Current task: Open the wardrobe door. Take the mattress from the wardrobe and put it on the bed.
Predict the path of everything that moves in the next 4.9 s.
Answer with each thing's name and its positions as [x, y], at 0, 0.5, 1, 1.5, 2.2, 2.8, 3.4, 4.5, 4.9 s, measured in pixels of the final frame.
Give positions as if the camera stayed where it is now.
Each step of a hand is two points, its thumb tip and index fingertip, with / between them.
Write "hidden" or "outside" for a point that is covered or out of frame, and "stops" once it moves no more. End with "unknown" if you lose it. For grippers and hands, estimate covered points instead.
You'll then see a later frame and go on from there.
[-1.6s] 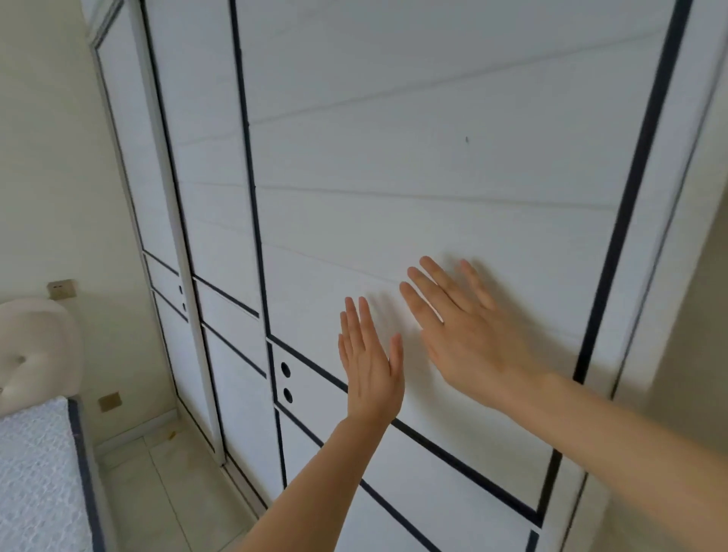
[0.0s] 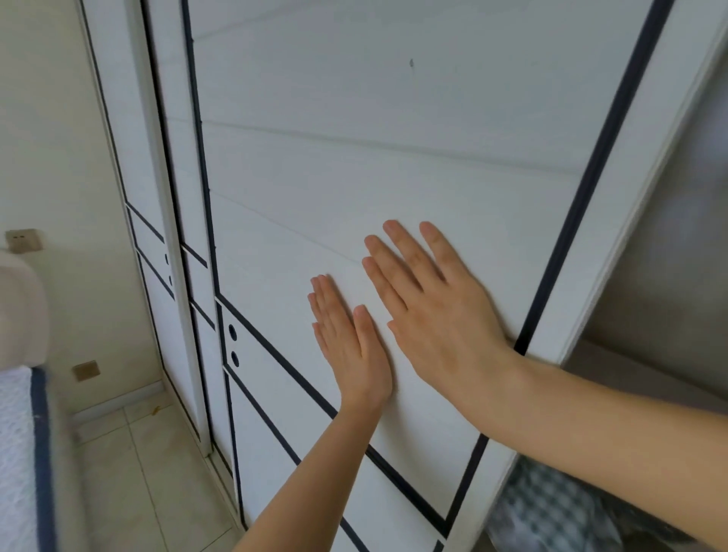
white sliding wardrobe door with black trim: [370, 245] [298, 216] [255, 193] [227, 185] [214, 186] [203, 213] stops
pale pink mattress pad with blue quilted patch: [648, 381] [648, 381] [648, 381] [648, 381] [648, 381] [648, 381] [648, 381] [520, 255] hidden
right hand: [378, 315]/[361, 242] [293, 255]/[289, 209] [299, 199]/[296, 171] [272, 187]/[306, 151] [273, 192]/[301, 152] [412, 319]/[404, 283] [489, 400]/[510, 363] [526, 339]/[548, 317] [525, 367]/[603, 313]

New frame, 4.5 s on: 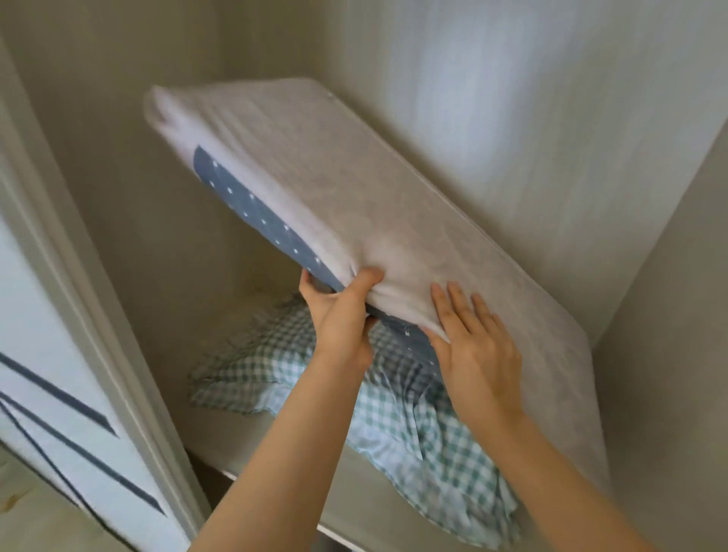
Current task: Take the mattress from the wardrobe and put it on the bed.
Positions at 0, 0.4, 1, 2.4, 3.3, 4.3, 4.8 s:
pale pink mattress pad with blue quilted patch: [398, 250] [347, 213] hidden outside outside outside outside
left hand: [382, 272]/[318, 260] [384, 286]/[247, 234] unknown
right hand: [426, 325]/[442, 292] [433, 394]/[508, 311] unknown

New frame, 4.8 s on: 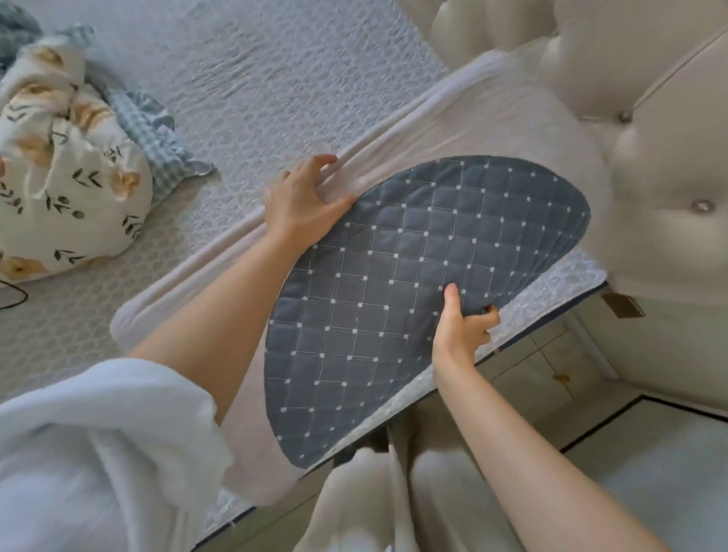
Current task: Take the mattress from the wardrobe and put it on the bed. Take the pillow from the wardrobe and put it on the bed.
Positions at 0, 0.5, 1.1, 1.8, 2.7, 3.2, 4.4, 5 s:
pale pink mattress pad with blue quilted patch: [375, 267] [380, 282] [380, 283] [381, 236] [436, 174] [432, 135] [428, 157] [428, 157]
left hand: [353, 190]/[336, 158] [366, 322]/[360, 295] [380, 339]/[384, 364] [368, 283]/[329, 283] [446, 233]/[390, 241] [437, 192]/[387, 194] [374, 292]/[363, 279] outside
right hand: [451, 287]/[485, 302] [436, 258]/[434, 246] [362, 225]/[359, 194] [461, 180]/[464, 170] [524, 197]/[541, 169] [503, 166]/[518, 136] [423, 248]/[417, 223] outside

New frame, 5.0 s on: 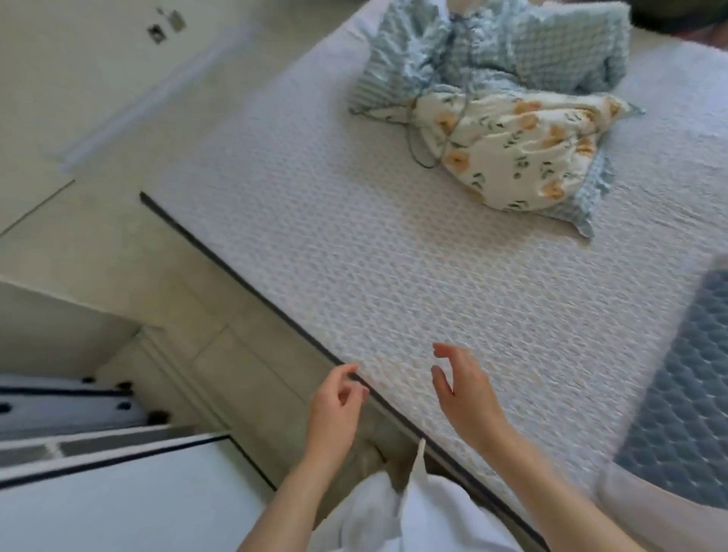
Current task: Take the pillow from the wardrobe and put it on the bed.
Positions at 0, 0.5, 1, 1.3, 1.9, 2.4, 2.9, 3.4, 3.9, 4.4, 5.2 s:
left hand: [356, 386]/[361, 369] [109, 401]/[107, 385] outside outside outside outside outside outside outside outside outside
right hand: [434, 366]/[433, 345] [176, 339]/[174, 326] outside outside outside outside outside outside outside outside outside

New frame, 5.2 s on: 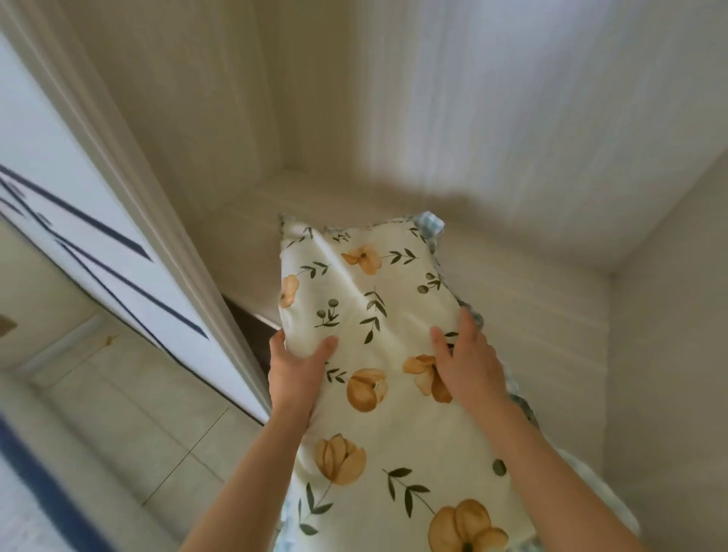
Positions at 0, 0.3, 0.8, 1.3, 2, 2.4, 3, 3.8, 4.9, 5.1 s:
floral pillow with green gingham back: [387, 393] [367, 404] [237, 413] outside outside outside outside outside outside outside
left hand: [333, 335]/[290, 329] [314, 379]/[247, 356] outside unknown
right hand: [436, 327]/[466, 307] [444, 358]/[462, 337] [330, 426]/[366, 373] outside/[19, 462] outside outside outside outside outside outside

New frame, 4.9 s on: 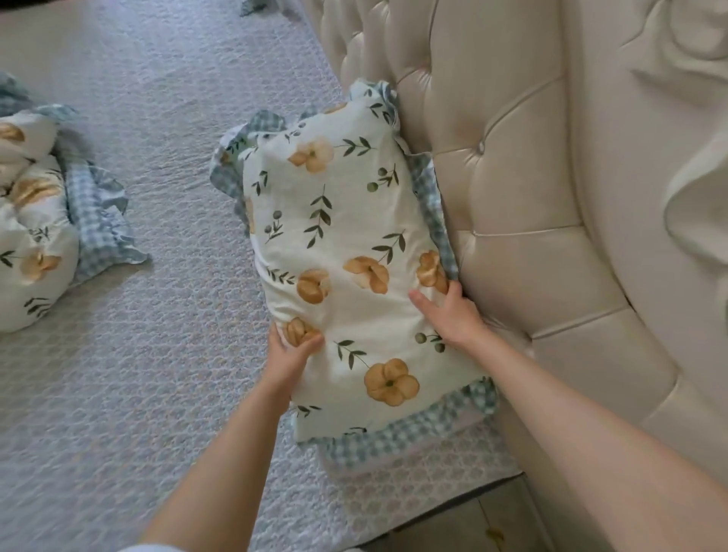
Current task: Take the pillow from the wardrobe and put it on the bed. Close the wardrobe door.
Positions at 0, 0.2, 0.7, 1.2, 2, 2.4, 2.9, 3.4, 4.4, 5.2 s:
floral pillow with green gingham back: [347, 267] [352, 265] [364, 282] [369, 263] [369, 263] hidden hidden hidden hidden hidden
left hand: [322, 335]/[283, 320] [331, 343]/[300, 324] [346, 377]/[310, 353] [245, 465]/[255, 437] outside unknown
right hand: [410, 289]/[449, 284] [427, 293]/[458, 282] [453, 338]/[481, 321] [384, 402]/[393, 357] outside outside unknown

